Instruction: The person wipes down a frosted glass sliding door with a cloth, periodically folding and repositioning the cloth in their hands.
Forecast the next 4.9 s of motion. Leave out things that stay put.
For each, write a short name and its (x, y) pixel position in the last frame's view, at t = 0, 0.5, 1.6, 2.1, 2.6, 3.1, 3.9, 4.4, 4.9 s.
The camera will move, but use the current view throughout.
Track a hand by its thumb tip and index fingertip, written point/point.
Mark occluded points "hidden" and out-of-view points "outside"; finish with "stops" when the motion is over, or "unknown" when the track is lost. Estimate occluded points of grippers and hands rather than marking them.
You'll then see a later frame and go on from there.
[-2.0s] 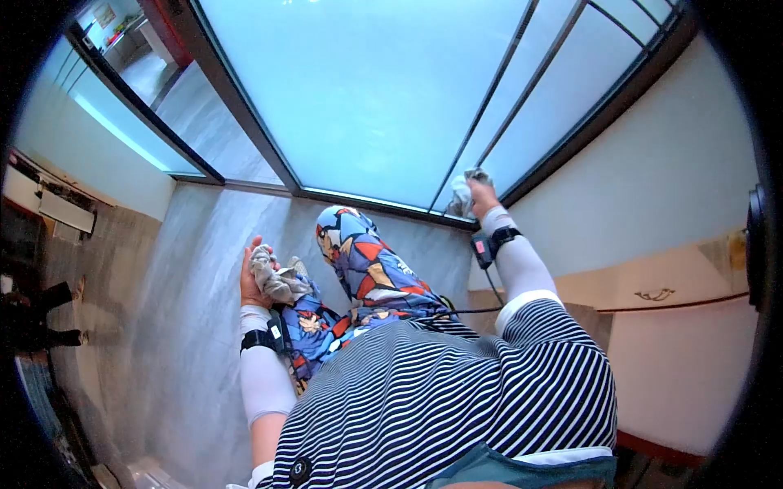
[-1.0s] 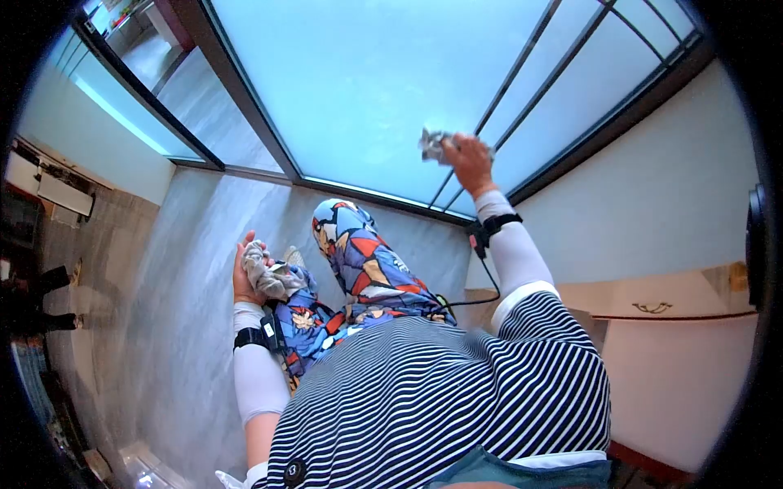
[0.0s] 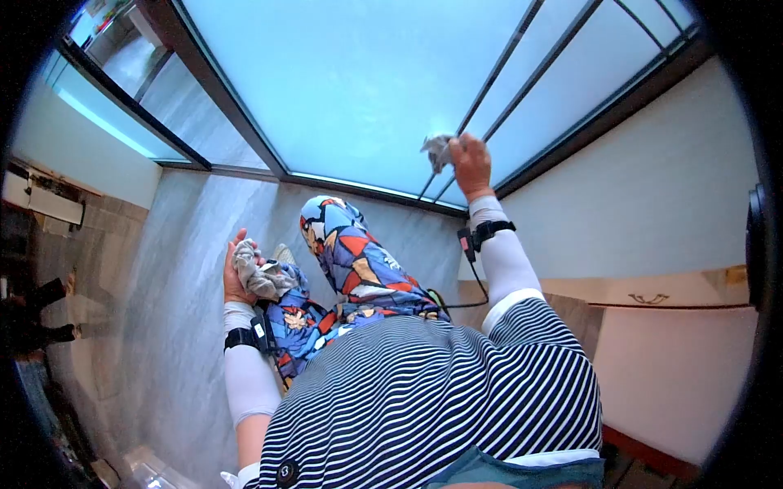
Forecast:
gray-green cloth: (439, 150) (472, 190) (440, 207) (364, 190) (460, 214) (372, 181) (417, 175) (426, 171) (419, 157)
crumpled pale gray cloth: (261, 270) (263, 269) (262, 264) (258, 255) (256, 252) (262, 244) (262, 243) (262, 244) (255, 249)
left hand: (229, 242)/(245, 230) (233, 237)/(249, 226) (231, 232)/(248, 220) (231, 225)/(248, 213) (229, 224)/(247, 211) (236, 212)/(255, 201) (234, 212)/(253, 200) (235, 212)/(255, 201) (229, 217)/(246, 206)
right hand: (458, 149)/(456, 142) (484, 184)/(479, 178) (442, 202)/(447, 203) (369, 185)/(367, 184) (461, 206)/(459, 203) (381, 173)/(376, 171) (425, 166)/(419, 163) (435, 160)/(430, 159) (428, 148)/(424, 148)

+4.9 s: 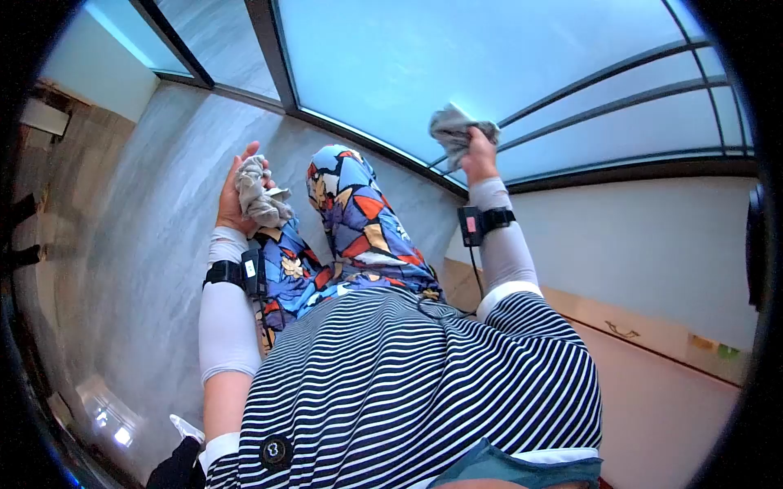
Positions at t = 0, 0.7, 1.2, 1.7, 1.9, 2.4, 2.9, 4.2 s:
gray-green cloth: (456, 130) (523, 162) (426, 71) (556, 151) (560, 152) (453, 34) (601, 150) (680, 80)
left hand: (236, 156)/(258, 143) (238, 157)/(260, 145) (240, 156)/(262, 144) (235, 162)/(256, 149) (231, 165)/(252, 150) (234, 163)/(255, 149) (227, 170)/(247, 155) (226, 172)/(245, 157)
right hand: (470, 124)/(465, 122) (538, 155)/(529, 148) (447, 66)/(434, 59) (572, 149)/(563, 135) (578, 148)/(566, 132) (486, 33)/(469, 22) (619, 149)/(613, 133) (710, 89)/(687, 56)

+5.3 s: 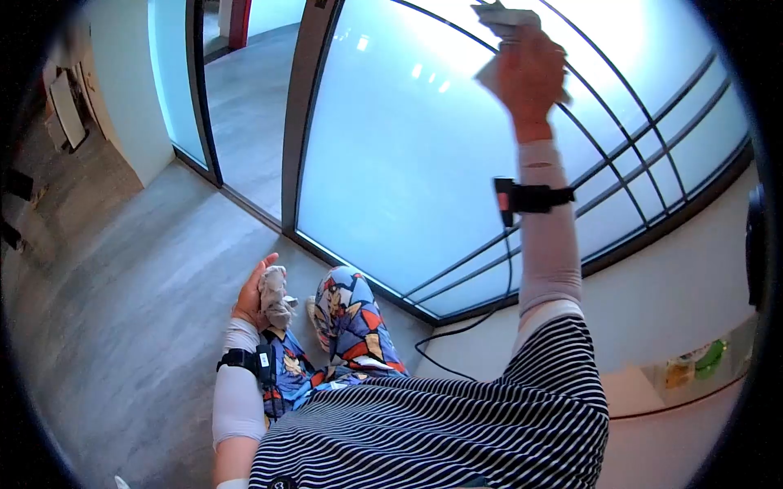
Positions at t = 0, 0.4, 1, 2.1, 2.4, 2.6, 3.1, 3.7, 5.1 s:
gray-green cloth: (514, 37) (416, 181) (363, 247) outside outside (334, 59) outside (527, 53) (520, 24)
crumpled pale gray cloth: (276, 297) (278, 298) (363, 318) (344, 304) (344, 302) (347, 303) (352, 302) (356, 300) (366, 298)
left hand: (261, 262)/(276, 257) (263, 262)/(277, 255) (354, 247)/(382, 260) outside outside (345, 72)/(344, 49) outside (501, 69)/(532, 34) (528, 53)/(528, 8)
right hand: (505, 47)/(521, 33) (419, 186)/(416, 172) (387, 245)/(372, 224) (362, 317)/(357, 291) (359, 317)/(357, 289) (360, 317)/(359, 288) (361, 317)/(363, 290) (367, 316)/(368, 290) (373, 313)/(378, 287)

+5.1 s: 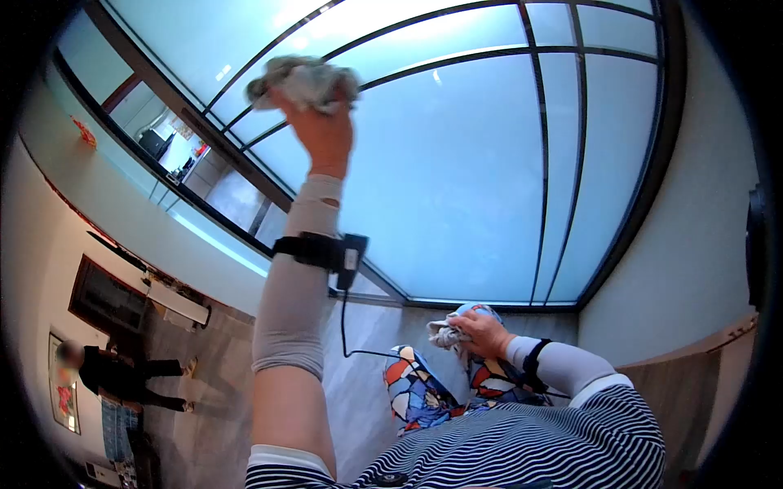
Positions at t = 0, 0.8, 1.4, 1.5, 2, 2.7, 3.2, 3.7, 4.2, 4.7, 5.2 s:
gray-green cloth: (306, 83) (335, 9) (513, 206) (501, 207) (478, 88) (488, 106) (536, 158) (411, 143) (475, 151) (405, 212) (420, 141)
left hand: (342, 84)/(292, 67) (367, 8)/outside (502, 223)/(518, 215) (490, 224)/(506, 215) (494, 107)/(485, 75) (472, 129)/(482, 109) (528, 180)/(541, 166) (401, 166)/(412, 142) (476, 175)/(479, 153) (394, 222)/(411, 207) (438, 165)/(417, 131)

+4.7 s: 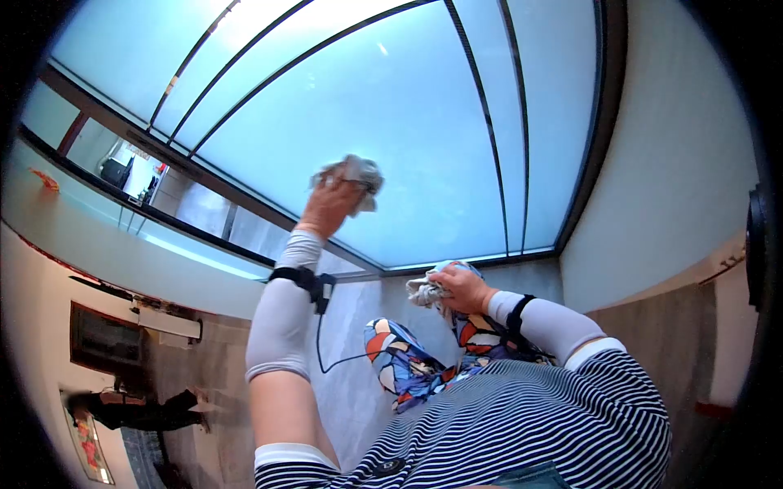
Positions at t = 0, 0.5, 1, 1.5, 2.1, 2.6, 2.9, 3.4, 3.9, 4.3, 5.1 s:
gray-green cloth: (354, 181) (352, 107) (334, 166) (275, 120) (393, 213) (454, 164) (458, 226) (448, 78) (501, 202) (506, 123) (526, 204)
left hand: (345, 192)/(359, 175) (375, 127)/(347, 97) (339, 184)/(343, 161) (303, 124)/(258, 110) (392, 217)/(380, 202) (449, 173)/(455, 163) (459, 231)/(463, 228) (456, 80)/(441, 60) (499, 210)/(504, 205) (491, 125)/(501, 108) (521, 205)/(530, 199)

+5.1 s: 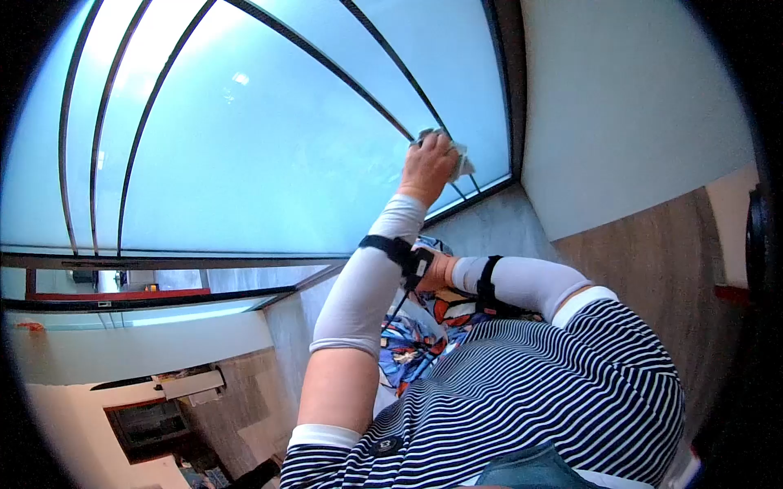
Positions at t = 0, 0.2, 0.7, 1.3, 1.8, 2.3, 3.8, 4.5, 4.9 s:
gray-green cloth: (449, 156) (415, 114) outside (443, 60) (490, 18) (476, 172) (340, 335) (372, 290) (470, 213)
crumpled pale gray cloth: (386, 282) (388, 281) (384, 279) (386, 278) (388, 278) hidden (387, 329) (348, 302) (347, 313)
left hand: (444, 160)/(451, 150) (401, 120)/(408, 104) outside (421, 66)/(431, 44) (475, 21)/(479, 6) (469, 171)/(473, 157) (362, 325)/(339, 313) (359, 314)/(366, 292) (376, 325)/(352, 313)
right hand: (399, 282)/(393, 273) (399, 282)/(386, 270) (401, 280)/(384, 264) (403, 280)/(388, 265) (407, 279)/(388, 261) (406, 277)/(394, 265) (366, 319)/(354, 292) (379, 296)/(368, 282) (471, 201)/(464, 203)

